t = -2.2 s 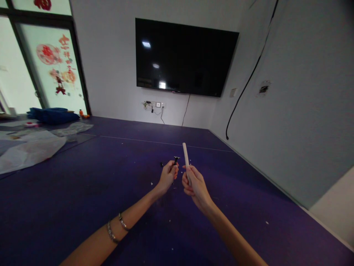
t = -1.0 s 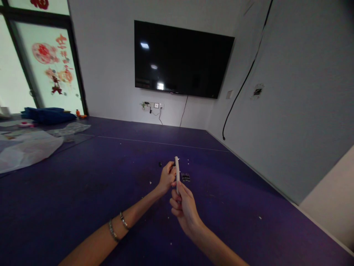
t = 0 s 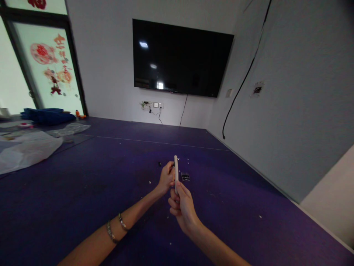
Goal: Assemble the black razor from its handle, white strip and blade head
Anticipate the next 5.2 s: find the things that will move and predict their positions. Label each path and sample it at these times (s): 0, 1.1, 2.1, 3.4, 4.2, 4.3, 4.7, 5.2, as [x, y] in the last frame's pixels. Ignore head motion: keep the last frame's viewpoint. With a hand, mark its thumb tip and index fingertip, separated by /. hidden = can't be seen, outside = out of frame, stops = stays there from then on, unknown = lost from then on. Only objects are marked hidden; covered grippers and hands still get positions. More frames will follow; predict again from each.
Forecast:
black and grey razor handle: [173, 168] [174, 168] [170, 168] [173, 173] [175, 174] [175, 173] [175, 170] [176, 180]
long white strip: [176, 174] [179, 176] [188, 158] [187, 169] [189, 170] [190, 168] [191, 168] [187, 162]
left hand: [178, 167]/[177, 169] [179, 168]/[178, 169] [174, 166]/[175, 168] [177, 171]/[178, 172] [179, 171]/[179, 172] [179, 171]/[179, 172] [180, 168]/[179, 170] [178, 173]/[182, 178]
right hand: [177, 180]/[173, 186] [180, 184]/[175, 188] [193, 164]/[190, 166] [194, 169]/[191, 170] [196, 170]/[193, 172] [196, 169]/[194, 171] [197, 169]/[194, 172] [191, 163]/[191, 167]

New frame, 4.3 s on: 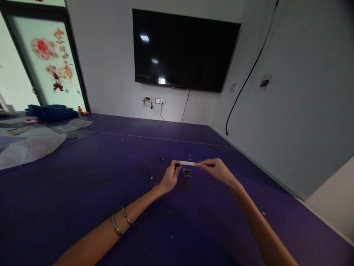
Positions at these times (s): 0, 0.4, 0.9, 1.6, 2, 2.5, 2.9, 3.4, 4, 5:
black and grey razor handle: [176, 168] [177, 166] [178, 176] [176, 179] [177, 179] [177, 179] [177, 179] [178, 173] [174, 163] [174, 165]
long white strip: [192, 164] [193, 164] [188, 157] [185, 162] [185, 164] [187, 164] [189, 165] [196, 157] [190, 174] [181, 184]
left hand: [181, 166]/[181, 168] [182, 164]/[181, 165] [180, 169]/[183, 173] [180, 173]/[181, 177] [181, 173]/[181, 175] [180, 173]/[182, 176] [180, 172]/[182, 174] [183, 167]/[182, 167] [181, 158]/[179, 159] [182, 159]/[180, 160]
right hand: [198, 165]/[196, 167] [200, 165]/[197, 167] [193, 159]/[193, 162] [189, 163]/[189, 167] [190, 165]/[189, 169] [190, 165]/[192, 170] [192, 166]/[194, 172] [198, 163]/[196, 160] [188, 170]/[190, 175] [182, 180]/[183, 182]

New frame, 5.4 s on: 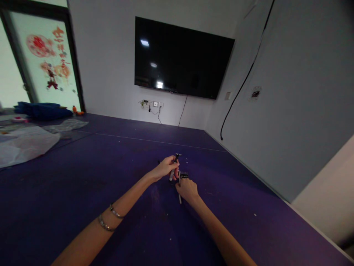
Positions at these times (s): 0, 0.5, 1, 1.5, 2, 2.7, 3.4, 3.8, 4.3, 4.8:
black and grey razor handle: [173, 169] [173, 171] [173, 173] [174, 174] [173, 174] [174, 175] [177, 175] stops
black razor blade head: hidden hidden hidden [185, 176] [185, 169] [186, 166] [180, 164] stops
left hand: [181, 164]/[179, 165] [179, 166]/[178, 166] [179, 168]/[177, 168] [179, 169]/[178, 170] [179, 169]/[178, 170] [181, 172]/[178, 170] [185, 176]/[180, 174] stops
right hand: [179, 183]/[180, 184] [190, 173]/[189, 175] [186, 175]/[183, 174] [187, 176]/[185, 175] [188, 170]/[186, 171] [190, 169]/[186, 166] [185, 165]/[180, 163] stops

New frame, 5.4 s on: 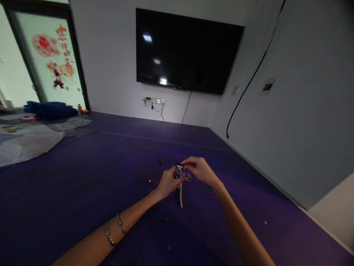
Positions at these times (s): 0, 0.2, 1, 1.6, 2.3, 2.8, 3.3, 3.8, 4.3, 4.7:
black and grey razor handle: [178, 177] [178, 177] [174, 171] [170, 164] [174, 164] [175, 180] stops
black razor blade head: [180, 165] [180, 165] [179, 159] [175, 148] [174, 147] [177, 170] stops
left hand: [187, 178]/[181, 176] [187, 178]/[180, 176] [183, 171]/[178, 171] [178, 157]/[179, 157] [174, 153]/[176, 155] [158, 145]/[161, 151] [158, 147]/[162, 153] [159, 155]/[159, 153] [159, 165]/[160, 158] [159, 164]/[160, 159]
right hand: [186, 166]/[181, 166] [187, 167]/[181, 166] [185, 163]/[182, 160] [176, 171]/[174, 169] [174, 167]/[175, 174] [175, 182]/[179, 183] [174, 184]/[179, 185] [190, 168]/[192, 173] [202, 175]/[204, 171] [202, 175]/[204, 172]

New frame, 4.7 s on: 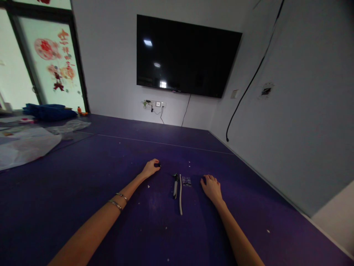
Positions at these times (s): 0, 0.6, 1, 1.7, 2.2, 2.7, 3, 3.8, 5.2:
dark razor blade head: [158, 165] [163, 163] [177, 170] [182, 173] [182, 172] [180, 170] [179, 170] [189, 179] [187, 181]
left hand: [159, 168]/[160, 163] [165, 166]/[165, 160] [176, 174]/[178, 163] [179, 180]/[182, 163] [180, 176]/[180, 170] [176, 170]/[178, 172] [176, 169]/[177, 171] [186, 186]/[187, 177] [185, 185]/[186, 181]
right hand: [203, 179]/[204, 176] [203, 179]/[204, 176] [203, 179]/[204, 176] [185, 171]/[184, 167] [186, 168]/[185, 164] [184, 169]/[182, 167] [183, 172]/[181, 170] [193, 178]/[191, 177] [192, 180]/[188, 180]

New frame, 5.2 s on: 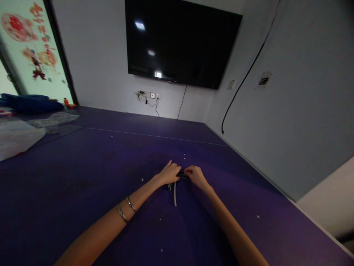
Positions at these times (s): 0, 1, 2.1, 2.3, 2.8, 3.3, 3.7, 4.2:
black and grey razor handle: [169, 185] [169, 185] [169, 181] [170, 180] [179, 171] [201, 179] [229, 188] [228, 190]
black razor blade head: hidden hidden [170, 167] [171, 167] [178, 155] [195, 161] [218, 170] [215, 173]
left hand: [179, 178]/[181, 173] [182, 171]/[184, 166] [173, 184]/[170, 183] [171, 182]/[169, 183] [178, 174]/[175, 175] [185, 183]/[179, 183] [179, 186]/[173, 187] [177, 187]/[172, 189]
right hand: [187, 172]/[183, 173] [193, 171]/[191, 168] [193, 172]/[191, 168] [196, 170]/[192, 166] [179, 164]/[179, 164] [195, 171]/[195, 168] [221, 181]/[221, 181] [225, 185]/[224, 186]

